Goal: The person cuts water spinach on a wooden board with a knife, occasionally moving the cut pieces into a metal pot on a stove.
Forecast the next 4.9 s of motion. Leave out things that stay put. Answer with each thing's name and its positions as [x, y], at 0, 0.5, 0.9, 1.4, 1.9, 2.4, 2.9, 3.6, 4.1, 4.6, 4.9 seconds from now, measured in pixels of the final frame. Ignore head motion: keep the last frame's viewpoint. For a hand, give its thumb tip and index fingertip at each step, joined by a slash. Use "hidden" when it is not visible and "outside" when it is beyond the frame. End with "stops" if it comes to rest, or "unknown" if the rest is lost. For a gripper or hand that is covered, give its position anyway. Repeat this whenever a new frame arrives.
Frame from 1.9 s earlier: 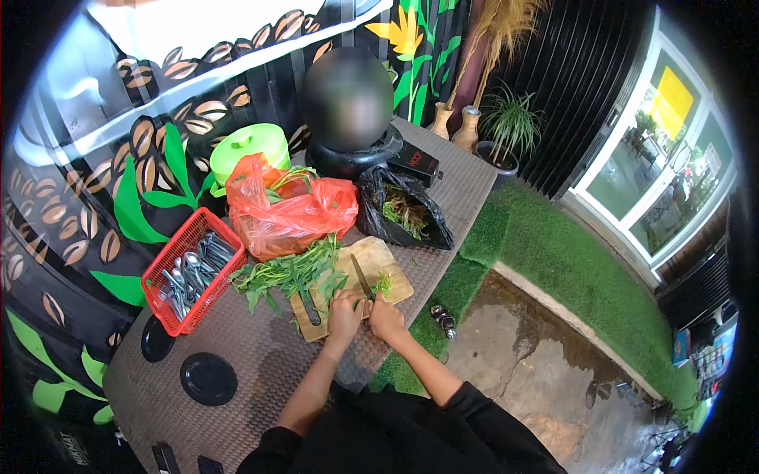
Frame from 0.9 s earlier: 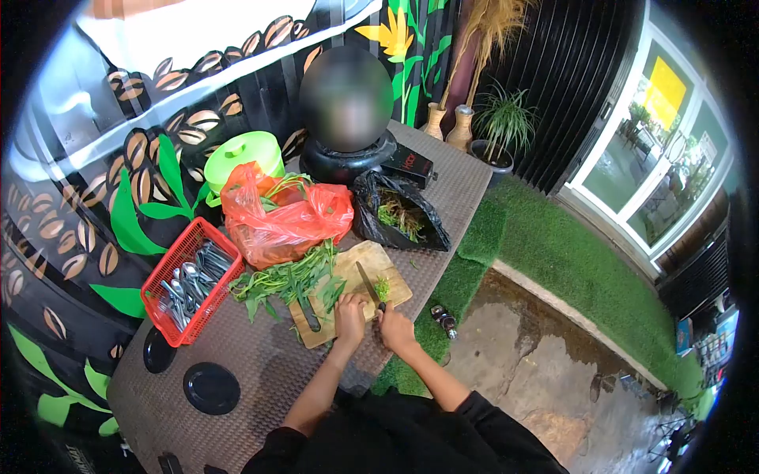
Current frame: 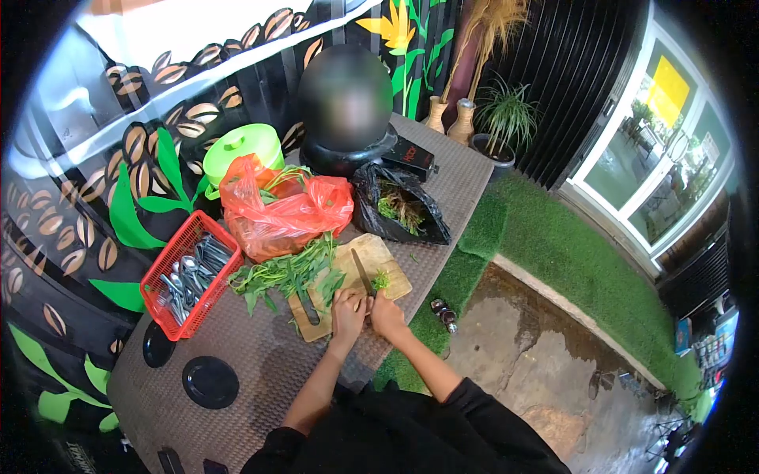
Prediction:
small bunch of water spinach stalks: [358, 299] [355, 297] [353, 299] [354, 298] [354, 298] [355, 299] [359, 294] [356, 294] [355, 296] [339, 291] [316, 312]
left hand: [363, 295]/[361, 293] [359, 293]/[357, 288] [359, 294]/[357, 287] [359, 296]/[357, 290] [361, 295]/[357, 281] [361, 296]/[358, 285] [364, 291]/[362, 280] [361, 294]/[355, 281] [361, 292]/[359, 283] [349, 283]/[346, 280] [325, 307]/[318, 303]
right hand: [371, 299]/[382, 296] [368, 302]/[379, 301] [368, 310]/[378, 306] [371, 308]/[382, 303] [367, 309]/[378, 306] [367, 309]/[378, 308] [377, 306]/[388, 302] [368, 304]/[381, 300] [372, 304]/[383, 301] [370, 309]/[380, 309] [367, 313]/[379, 312]

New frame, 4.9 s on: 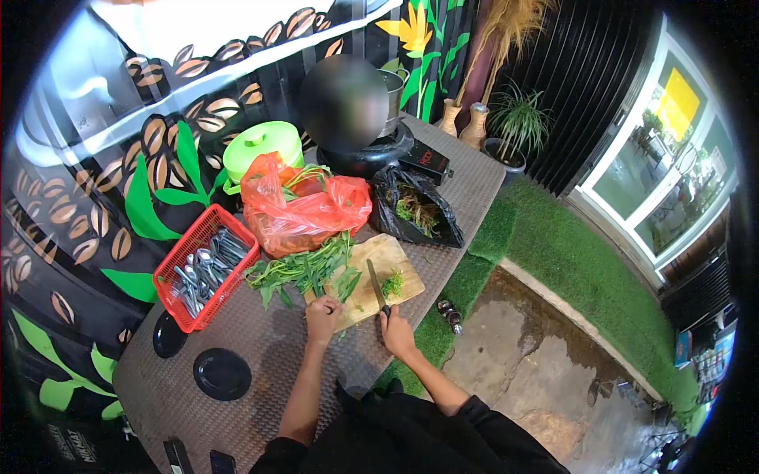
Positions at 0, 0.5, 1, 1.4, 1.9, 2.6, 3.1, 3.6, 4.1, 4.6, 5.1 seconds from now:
kitchen knife with black handle: [377, 288] [377, 289] [375, 288] [375, 289] [375, 288] [375, 288] [375, 288] [375, 288] [358, 278] [321, 265] [337, 258]
small bunch of water spinach stalks: [332, 308] [344, 300] [346, 299] [344, 299] [342, 300] [346, 305] [359, 313] [350, 293] [337, 310] [333, 308] [329, 299]
left hand: [341, 303]/[335, 300] [343, 307]/[340, 299] [349, 301]/[345, 294] [342, 296]/[342, 287] [342, 287]/[348, 277] [346, 290]/[342, 288] [351, 290]/[348, 294] [355, 287]/[352, 285] [324, 287]/[325, 287] [322, 289]/[322, 287] [332, 289]/[334, 286]
right hand: [382, 311]/[393, 310] [382, 311]/[392, 311] [384, 309]/[394, 310] [383, 309]/[392, 307] [383, 308]/[393, 306] [383, 309]/[394, 306] [384, 309]/[394, 307] [383, 309]/[394, 306] [369, 295]/[378, 288] [336, 283]/[337, 275] [346, 281]/[349, 276]

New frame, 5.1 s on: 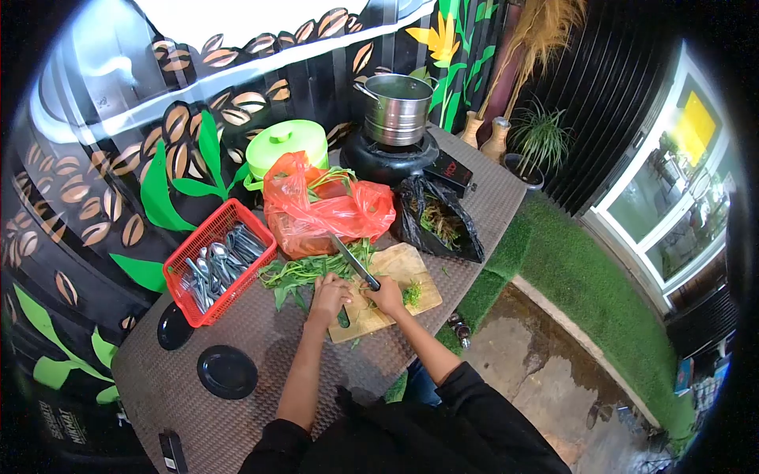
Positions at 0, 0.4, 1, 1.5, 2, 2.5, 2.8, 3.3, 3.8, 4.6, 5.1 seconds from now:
kitchen knife with black handle: [357, 264] [367, 263] [394, 259] [391, 261] [379, 279] [366, 292] [367, 292] [381, 280] [372, 275] [365, 254] [381, 260]
small bunch of water spinach stalks: [345, 306] [344, 304] [374, 291] [380, 301] [346, 294] [348, 311] [351, 319] [359, 307] [369, 317] [351, 316] [366, 306]
left hand: [350, 295]/[351, 292] [349, 294]/[350, 291] [373, 274]/[373, 267] [383, 284]/[383, 278] [342, 270]/[339, 263] [349, 289]/[346, 283] [354, 297]/[354, 294] [359, 284]/[361, 284] [383, 298]/[387, 297] [350, 290]/[354, 290] [361, 282]/[363, 278]
right hand: [365, 288]/[367, 284] [369, 290]/[373, 286] [380, 287]/[383, 283] [386, 290]/[392, 287] [381, 306]/[387, 303] [374, 313]/[383, 309] [378, 312]/[386, 310] [395, 308]/[399, 309] [392, 299]/[396, 298] [368, 279]/[377, 277] [375, 290]/[380, 293]

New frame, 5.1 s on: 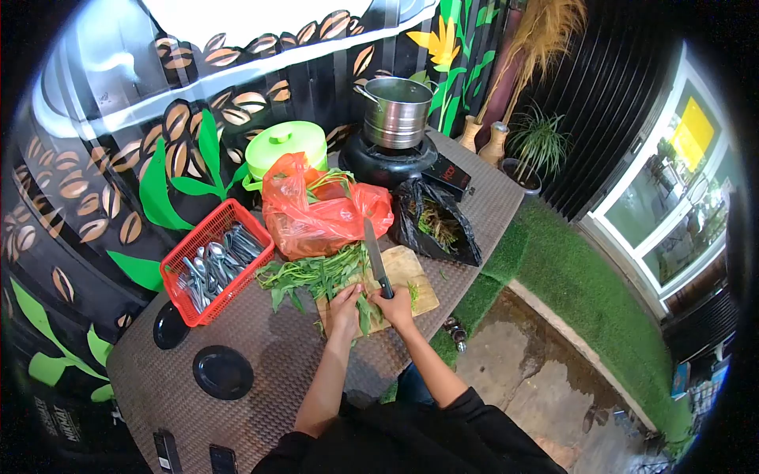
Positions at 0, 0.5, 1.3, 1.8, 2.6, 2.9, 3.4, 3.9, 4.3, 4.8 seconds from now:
kitchen knife with black handle: [378, 262] [394, 279] [398, 303] [399, 302] [391, 300] [391, 298] [393, 296] [388, 291] [387, 291] [385, 298]
small bunch of water spinach stalks: [363, 308] [356, 295] [379, 305] [383, 305] [381, 307] [381, 307] [380, 304] [380, 306] [377, 306] [374, 307]
left hand: [358, 284]/[360, 280] [363, 279]/[360, 270] [376, 304]/[380, 298] [385, 304]/[387, 298] [385, 304]/[387, 299] [382, 304]/[386, 299] [384, 302]/[385, 299] [385, 305]/[386, 302] [380, 302]/[376, 288] [380, 302]/[372, 292]
right hand: [372, 292]/[377, 295] [386, 298]/[391, 306] [402, 326]/[410, 328] [404, 325]/[413, 326] [396, 321]/[405, 323] [395, 321]/[406, 323] [395, 318]/[405, 317] [392, 312]/[401, 315] [391, 311]/[400, 316] [388, 320]/[397, 322]

